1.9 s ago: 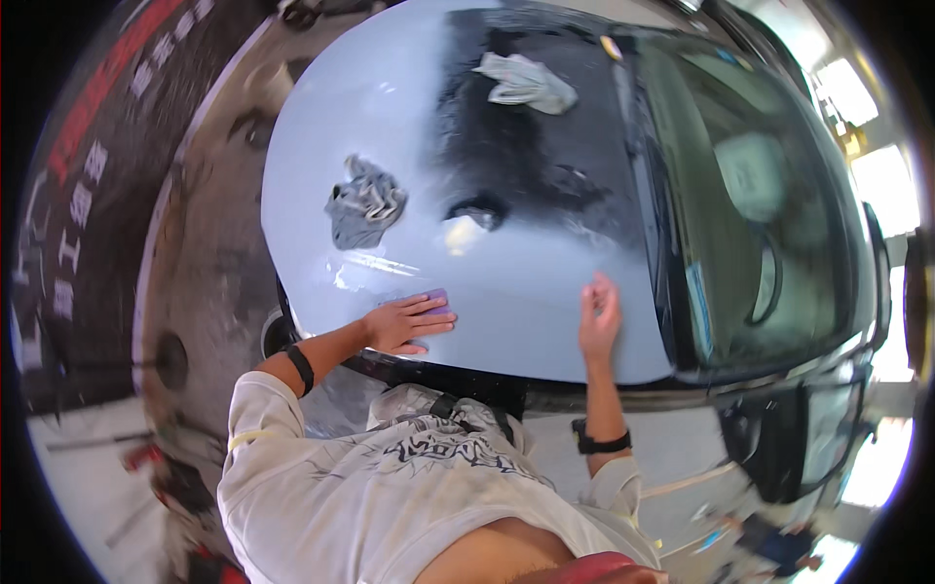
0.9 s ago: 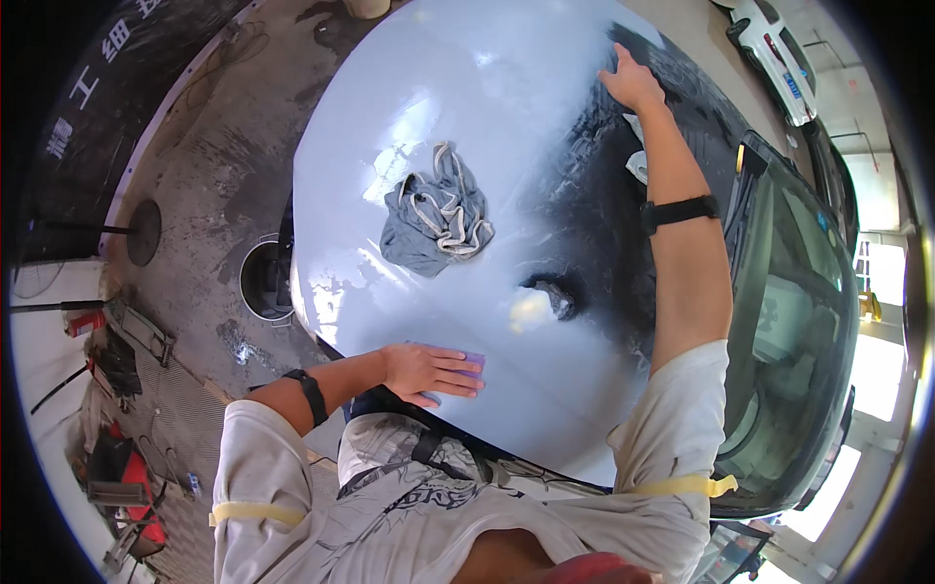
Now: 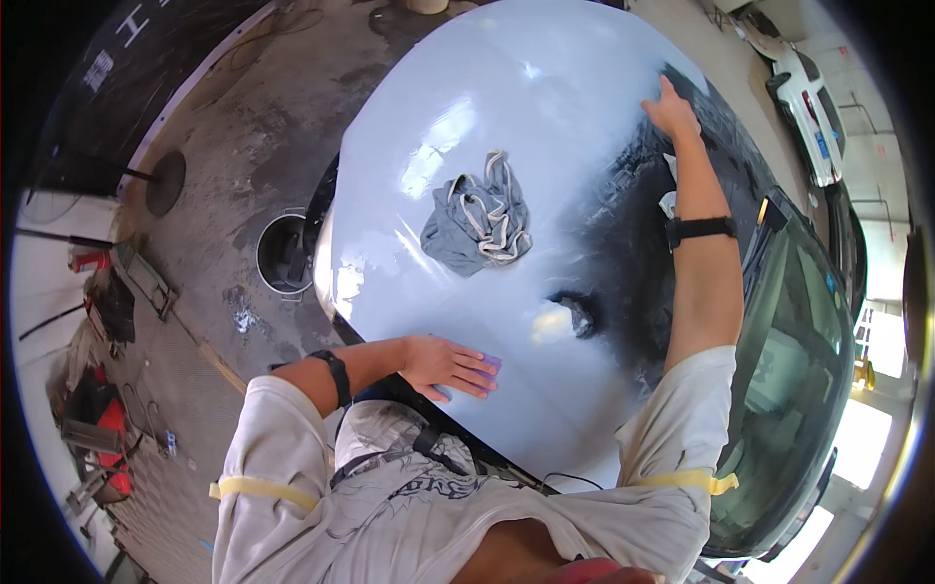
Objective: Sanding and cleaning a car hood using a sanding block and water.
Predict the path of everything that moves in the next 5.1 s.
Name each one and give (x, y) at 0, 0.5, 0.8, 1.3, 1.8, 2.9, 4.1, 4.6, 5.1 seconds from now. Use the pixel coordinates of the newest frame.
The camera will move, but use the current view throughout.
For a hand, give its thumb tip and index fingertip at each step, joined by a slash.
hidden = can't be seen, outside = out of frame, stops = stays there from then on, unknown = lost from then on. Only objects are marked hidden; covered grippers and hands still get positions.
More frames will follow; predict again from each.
purple sandpaper sheet: (470, 369) (483, 355) (467, 362) (463, 355) (478, 369) (359, 250) (350, 272) (356, 265) (353, 256)
left hand: (446, 401)/(488, 395) (453, 383)/(493, 380) (444, 392)/(483, 385) (484, 393)/(506, 357) (481, 413)/(506, 387) (404, 271)/(392, 222) (396, 302)/(382, 253) (406, 294)/(393, 249) (396, 285)/(383, 235)
right hand: (648, 105)/(667, 79) (611, 237)/(626, 196) (629, 272)/(656, 232) (557, 381)/(566, 356) (509, 360)/(529, 340) (622, 178)/(632, 157) (653, 86)/(656, 74) (646, 93)/(644, 79) (707, 197)/(722, 196)

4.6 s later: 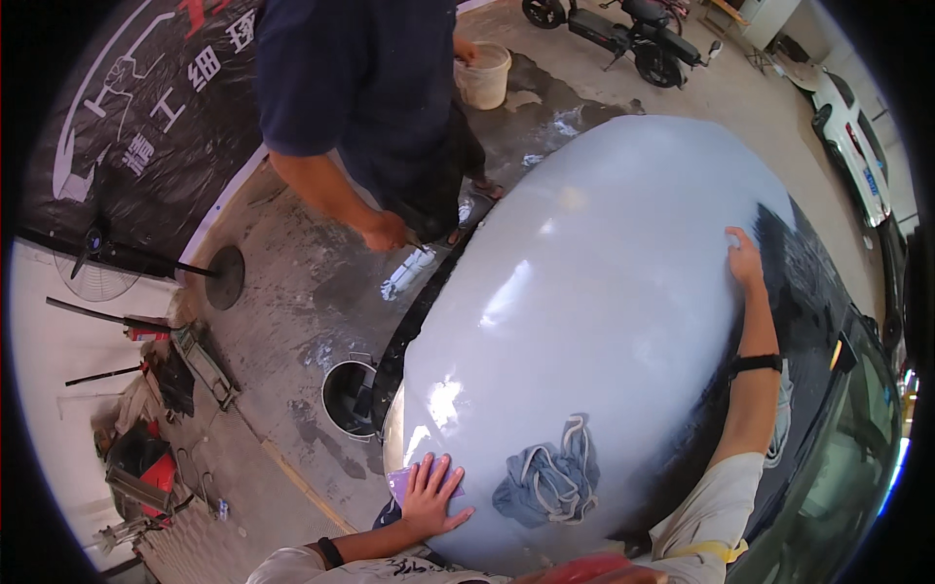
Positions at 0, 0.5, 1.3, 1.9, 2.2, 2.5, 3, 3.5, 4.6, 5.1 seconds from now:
purple sandpaper sheet: (425, 485) (422, 482) (427, 481) (461, 499) (534, 577) (501, 563) (477, 549) (479, 547) (478, 537) (529, 554)
left hand: (473, 512)/(462, 472) (464, 505)/(451, 463) (466, 504)/(456, 465) (480, 521)/(485, 486) outside/(568, 576) (513, 580)/(534, 562) (497, 574)/(508, 542) (475, 554)/(508, 553) (471, 545)/(501, 520) (521, 550)/(548, 544)
right hand: (731, 250)/(730, 228) (782, 368)/(796, 362) (779, 385)/(798, 382) outside outside outside outside outside/(539, 582) outside outside

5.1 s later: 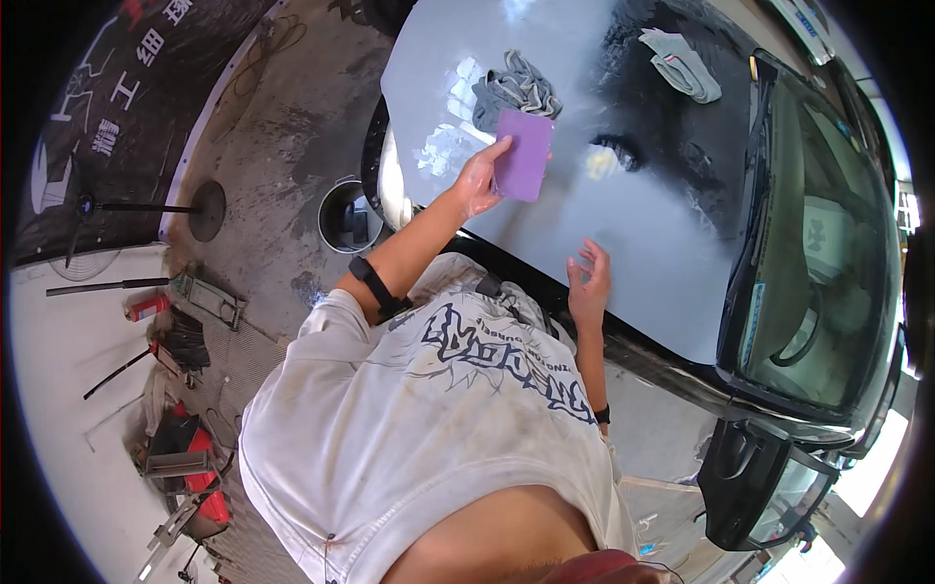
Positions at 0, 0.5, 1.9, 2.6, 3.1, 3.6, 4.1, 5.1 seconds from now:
purple sandpaper sheet: (522, 155) (501, 205) (506, 208) (503, 208) (502, 211) (505, 218) (502, 221) (513, 232)
left hand: (509, 138)/(534, 143) (511, 246)/(527, 204) (513, 256)/(526, 199) (503, 238)/(510, 186) (462, 153)/(435, 126) (454, 148)/(425, 125) (456, 182)/(427, 154) (472, 186)/(445, 162)
right hand: (570, 259)/(586, 242) (560, 267)/(576, 249) (511, 253)/(524, 215) (505, 247)/(517, 208) (501, 256)/(513, 214) (507, 262)/(506, 220) stops

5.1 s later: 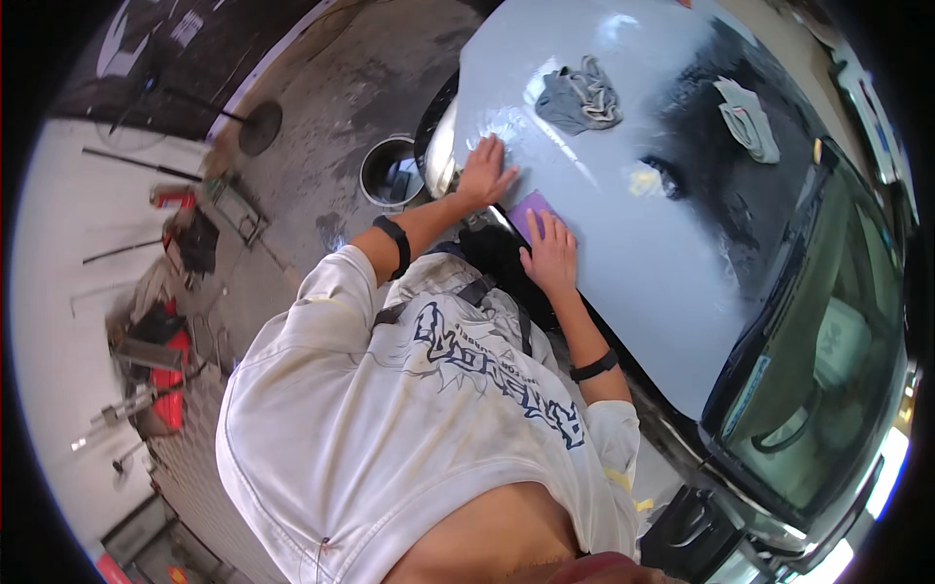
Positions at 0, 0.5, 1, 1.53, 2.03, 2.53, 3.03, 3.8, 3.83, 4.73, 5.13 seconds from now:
left hand: (514, 168)/(497, 140) (545, 207)/(529, 166) (493, 112)/(473, 85) (511, 159)/(488, 126) (515, 166)/(491, 137) (550, 178)/(533, 139) (511, 133)/(485, 106) (521, 121)/(499, 93) (512, 107)/(490, 82) (488, 147)/(469, 118) (614, 273)/(599, 226)
right hand: (526, 248)/(533, 210) (509, 234)/(518, 195) (453, 140)/(458, 104) (478, 187)/(479, 151) (482, 198)/(483, 166) (509, 205)/(519, 170) (481, 152)/(485, 118) (488, 156)/(486, 118) (483, 144)/(478, 108) (454, 172)/(461, 142) (566, 286)/(587, 254)

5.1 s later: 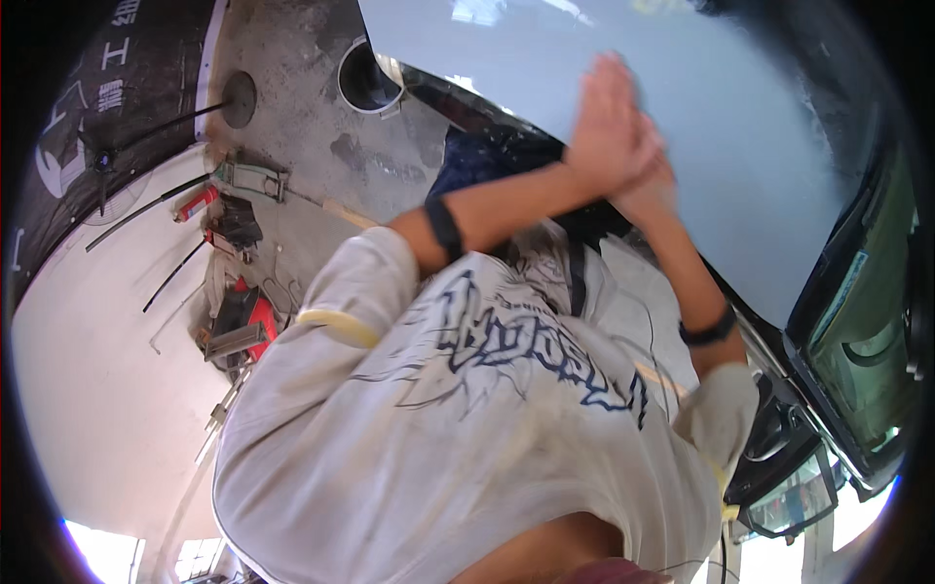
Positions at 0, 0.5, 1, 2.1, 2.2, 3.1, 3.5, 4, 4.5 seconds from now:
purple sandpaper sheet: hidden hidden hidden (597, 113) (600, 125) (534, 65) (464, 40) outside outside
left hand: (660, 139)/(622, 74) (612, 61)/(554, 0) outside (562, 135)/(603, 109) (557, 133)/(597, 112) (510, 44)/(506, 44) (449, 41)/(443, 27) outside outside
right hand: (598, 162)/(617, 114) (547, 89)/(549, 37) outside unknown

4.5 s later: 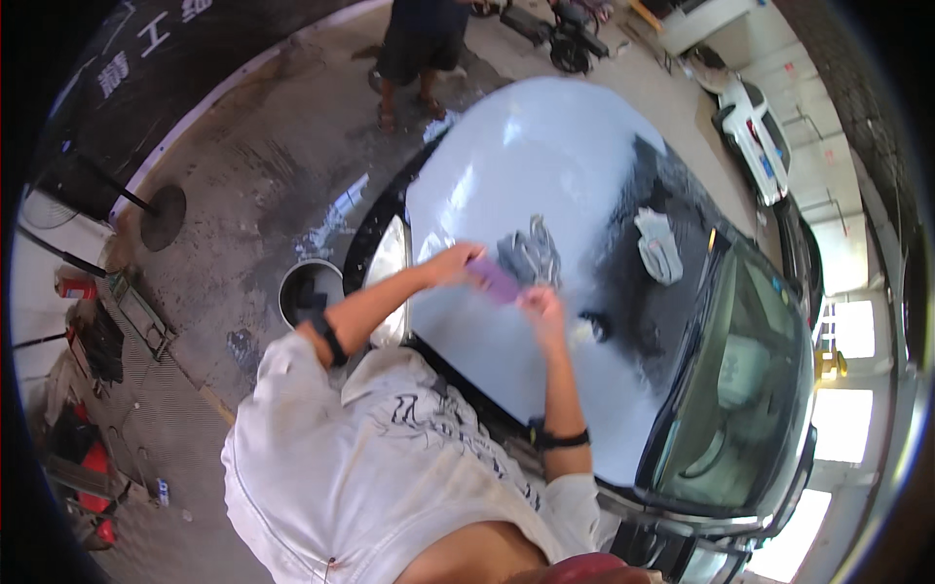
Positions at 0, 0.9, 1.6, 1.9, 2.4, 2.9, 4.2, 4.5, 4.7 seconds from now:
purple sandpaper sheet: (495, 279) (424, 316) (424, 315) (424, 299) (423, 309) hidden (313, 344) (326, 320) (329, 315)
left hand: (483, 285)/(478, 272) (432, 335)/(431, 307) (426, 332)/(432, 304) (432, 319)/(432, 289) (432, 329)/(430, 299) (380, 372)/(382, 352) (288, 391)/(288, 391) (290, 477)/(292, 480) (335, 492)/(337, 494)
right hand: (518, 301)/(526, 298) (537, 383)/(542, 369) (539, 377)/(545, 360) (532, 378)/(538, 362) (524, 387)/(530, 372) (664, 400)/(732, 343) (322, 347)/(326, 341) (326, 323)/(323, 311) (330, 322)/(326, 313)

